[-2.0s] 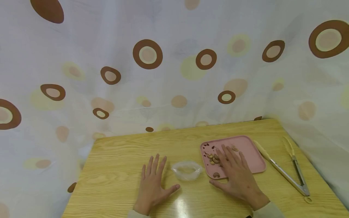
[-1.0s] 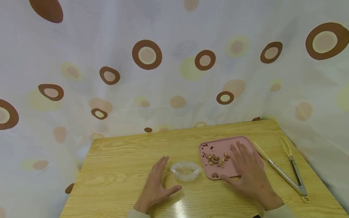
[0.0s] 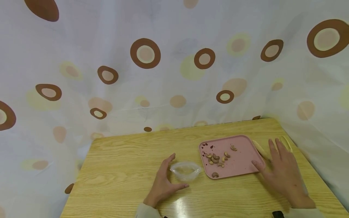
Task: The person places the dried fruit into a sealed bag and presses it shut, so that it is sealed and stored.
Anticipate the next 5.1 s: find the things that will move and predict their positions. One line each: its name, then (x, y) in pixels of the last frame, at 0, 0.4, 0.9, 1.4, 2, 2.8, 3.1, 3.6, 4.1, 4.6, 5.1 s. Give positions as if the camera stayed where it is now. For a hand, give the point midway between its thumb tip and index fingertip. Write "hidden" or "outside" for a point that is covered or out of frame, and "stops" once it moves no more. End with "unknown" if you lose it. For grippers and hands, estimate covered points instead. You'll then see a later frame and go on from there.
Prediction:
metal tongs with yellow tips: (285, 165) (285, 165) (285, 165) (285, 165) (285, 165) (284, 165) (285, 166) (285, 166) (280, 158) (264, 161) (259, 161)
left hand: (186, 166) (188, 167) (190, 166) (191, 169) stops
right hand: (262, 148) (269, 151) (278, 155) (278, 156) (280, 156) (281, 155) (281, 158) (282, 158) (275, 151) (262, 157) (257, 158)

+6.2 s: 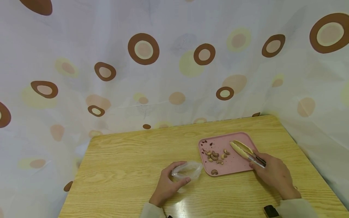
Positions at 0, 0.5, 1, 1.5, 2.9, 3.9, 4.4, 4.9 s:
metal tongs with yellow tips: (255, 159) (256, 159) (257, 158) (256, 161) (233, 165) (220, 173) (220, 172) (226, 166)
brown cashew: (234, 144) (234, 144) (234, 142) (231, 143) (207, 150) (193, 163) (189, 171) (189, 171)
right hand: (252, 155) (253, 156) (254, 156) (253, 158) (232, 162) (219, 170) (218, 169) (225, 162)

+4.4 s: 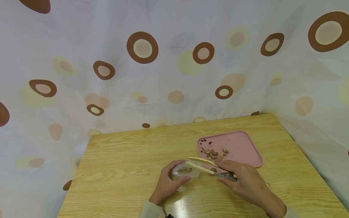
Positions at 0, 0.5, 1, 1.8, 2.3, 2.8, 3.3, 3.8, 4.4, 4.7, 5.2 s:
metal tongs with yellow tips: (219, 171) (225, 164) (233, 163) (240, 160) (244, 160) (245, 162) (246, 163) (248, 163) (249, 162) (247, 163) (242, 162)
brown and cream nut: (226, 151) (226, 151) hidden hidden hidden hidden (225, 148) (227, 148) (227, 147) (224, 147) (217, 145)
right hand: (217, 168) (224, 161) (232, 159) (240, 158) (243, 157) (244, 159) (244, 159) (246, 160) (247, 160) (245, 160) (240, 159)

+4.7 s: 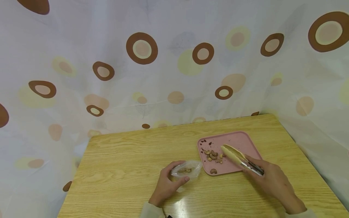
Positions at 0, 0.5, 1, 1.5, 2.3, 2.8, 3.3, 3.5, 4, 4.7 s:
metal tongs with yellow tips: (247, 163) (242, 163) (237, 162) (231, 165) (219, 172) (216, 172) (217, 170) (220, 170) (226, 168) (234, 164)
brown and cream nut: (224, 147) (217, 146) (210, 146) (203, 149) (190, 160) (187, 163) hidden hidden hidden hidden
right hand: (245, 160) (240, 160) (235, 160) (229, 161) (217, 168) (214, 170) (215, 167) (217, 166) (224, 165) (233, 161)

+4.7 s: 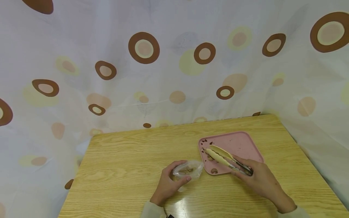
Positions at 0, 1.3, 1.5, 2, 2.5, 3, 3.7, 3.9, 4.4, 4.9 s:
metal tongs with yellow tips: (234, 163) (242, 164) (244, 165) (246, 168) (247, 168) (248, 166) (246, 164) (245, 163) (240, 163) (230, 166)
small tan nut: hidden hidden hidden (223, 154) (224, 153) (224, 151) (220, 148) (218, 147) (211, 146) (201, 151)
right hand: (234, 161) (241, 162) (242, 163) (244, 167) (245, 166) (246, 164) (245, 162) (243, 161) (237, 160) (228, 164)

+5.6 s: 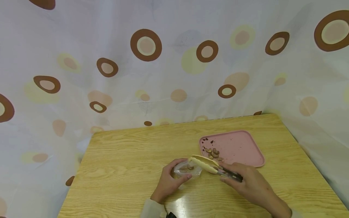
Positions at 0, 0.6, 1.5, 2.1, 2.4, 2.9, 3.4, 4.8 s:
metal tongs with yellow tips: (222, 171) (223, 169) (234, 164) (240, 165) (241, 167) (242, 169) (244, 170) (245, 171)
right hand: (221, 167) (221, 166) (233, 162) (238, 163) (240, 165) (242, 167) (243, 168) (244, 170)

